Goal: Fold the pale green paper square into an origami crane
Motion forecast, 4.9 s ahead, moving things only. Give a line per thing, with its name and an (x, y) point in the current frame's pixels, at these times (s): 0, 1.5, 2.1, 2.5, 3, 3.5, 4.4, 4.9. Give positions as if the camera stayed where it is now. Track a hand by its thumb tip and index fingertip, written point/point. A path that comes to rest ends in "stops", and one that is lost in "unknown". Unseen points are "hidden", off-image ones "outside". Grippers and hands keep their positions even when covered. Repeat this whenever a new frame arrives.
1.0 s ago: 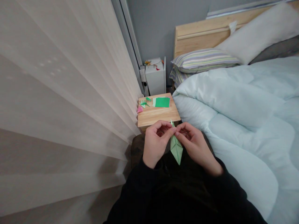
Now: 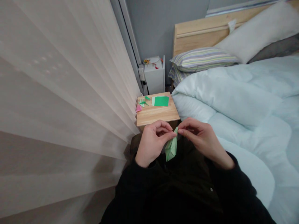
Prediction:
pale green folded origami paper: (172, 146) (168, 152) (171, 151) (170, 150) (170, 151) (178, 145) (182, 146) (182, 146)
left hand: (181, 135)/(174, 133) (180, 138)/(178, 139) (179, 136)/(178, 137) (177, 137)/(180, 139) (181, 138)/(178, 136) (179, 132)/(174, 131) (172, 126)/(171, 128) (178, 129)/(173, 131)
right hand: (177, 130)/(177, 133) (176, 137)/(179, 138) (176, 138)/(179, 139) (175, 138)/(179, 140) (176, 135)/(180, 138) (175, 131)/(176, 135) (173, 133)/(175, 137) (173, 133)/(176, 135)

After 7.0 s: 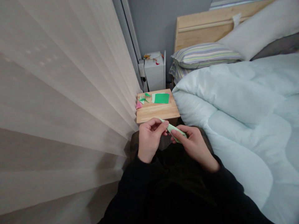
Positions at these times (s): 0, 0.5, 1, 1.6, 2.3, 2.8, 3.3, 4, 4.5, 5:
left hand: (169, 121)/(167, 126) (158, 116)/(158, 120) (173, 122)/(170, 122) (170, 122)/(169, 126) (167, 121)/(162, 121) (165, 119)/(161, 119) (174, 125)/(171, 130) (165, 119)/(162, 122) (169, 123)/(167, 124) (167, 123)/(166, 121)
right hand: (170, 131)/(169, 138) (172, 133)/(172, 142) (175, 132)/(169, 125) (171, 131)/(170, 143) (170, 134)/(168, 142) (169, 135)/(169, 146) (170, 133)/(169, 144) (171, 136)/(169, 146) (173, 134)/(171, 134) (169, 134)/(168, 138)

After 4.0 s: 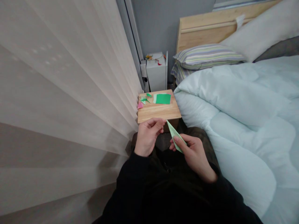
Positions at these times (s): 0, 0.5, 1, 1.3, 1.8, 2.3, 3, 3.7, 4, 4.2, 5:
pale green folded origami paper: (175, 135) (178, 133) (173, 134) (173, 135) (172, 136) (174, 132) (174, 137) (173, 135) (173, 136) (170, 134) (168, 135)
left hand: (167, 120)/(164, 122) (171, 124)/(169, 124) (169, 123)/(168, 122) (168, 122)/(166, 122) (169, 123)/(166, 124) (168, 122)/(165, 121) (171, 124)/(168, 122) (170, 122)/(167, 123) (173, 124)/(170, 127) (172, 124)/(170, 131) (169, 124)/(165, 133)
right hand: (173, 137)/(170, 147) (175, 134)/(173, 134) (170, 134)/(169, 139) (169, 137)/(168, 141) (169, 137)/(170, 144) (172, 135)/(170, 138) (171, 133)/(167, 137) (168, 135)/(168, 142) (168, 135)/(167, 142) (168, 133)/(168, 137) (171, 134)/(172, 141)

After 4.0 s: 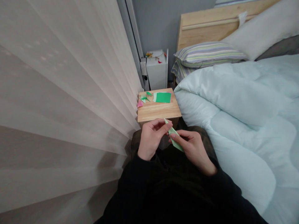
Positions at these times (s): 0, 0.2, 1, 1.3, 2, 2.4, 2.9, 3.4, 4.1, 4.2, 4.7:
pale green folded origami paper: (174, 135) (171, 134) (169, 134) (168, 122) (172, 121) (174, 123) (177, 125) (176, 126) (171, 126) (171, 126) (173, 127)
left hand: (174, 124)/(171, 126) (173, 123)/(171, 130) (170, 123)/(165, 133) (164, 119)/(161, 120) (178, 132)/(175, 132) (178, 135)/(174, 135) (181, 135)/(180, 141) (176, 127)/(180, 135) (176, 127)/(174, 128) (178, 127)/(176, 128) (179, 128)/(179, 130)
right hand: (169, 135)/(168, 142) (169, 132)/(168, 136) (172, 133)/(172, 140) (190, 123)/(182, 125) (171, 125)/(175, 127) (184, 113)/(182, 121) (170, 127)/(174, 130) (176, 122)/(177, 122) (172, 126)/(176, 129) (174, 123)/(177, 130) (169, 126)/(170, 123)

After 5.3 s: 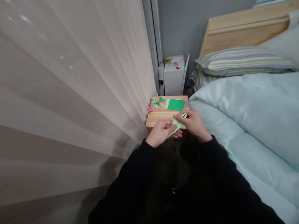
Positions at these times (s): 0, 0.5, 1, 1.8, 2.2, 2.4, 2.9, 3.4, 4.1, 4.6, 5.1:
pale green folded origami paper: (177, 124) (174, 103) (173, 108) (170, 110) (170, 109) (171, 108) (170, 108) (170, 109) (171, 113) (171, 111) (170, 110)
left hand: (181, 124)/(180, 129) (174, 105)/(173, 104) (173, 108)/(172, 107) (171, 109)/(170, 109) (172, 107)/(170, 108) (172, 107)/(171, 107) (172, 106)/(170, 107) (172, 109)/(171, 108) (173, 112)/(173, 112) (173, 110)/(172, 111) (172, 108)/(172, 109)
right hand: (173, 115)/(176, 120) (172, 99)/(174, 101) (173, 106)/(176, 107) (170, 109)/(172, 109) (170, 108)/(172, 108) (171, 105)/(173, 106) (170, 105)/(173, 106) (172, 104)/(173, 105) (172, 111)/(173, 112) (172, 109)/(171, 110) (172, 108)/(172, 109)

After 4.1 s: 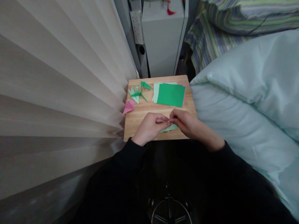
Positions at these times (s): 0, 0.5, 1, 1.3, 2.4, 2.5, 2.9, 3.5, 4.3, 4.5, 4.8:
pale green folded origami paper: (170, 126) (169, 125) (168, 124) (169, 122) (169, 124) (169, 124) (169, 121) (170, 122) (167, 121) (165, 123) (167, 124)
left hand: (173, 125)/(173, 125) (173, 123)/(170, 122) (172, 120)/(170, 119) (172, 120)/(169, 118) (173, 119)/(171, 121) (174, 119)/(171, 121) (174, 117)/(171, 119) stops
right hand: (171, 120)/(173, 123) (171, 120)/(170, 122) (172, 121)/(172, 122) (173, 117)/(175, 116) (173, 113)/(173, 109) (172, 113)/(174, 109) (173, 113)/(173, 107) (171, 113)/(177, 116) (169, 113)/(173, 116) stops

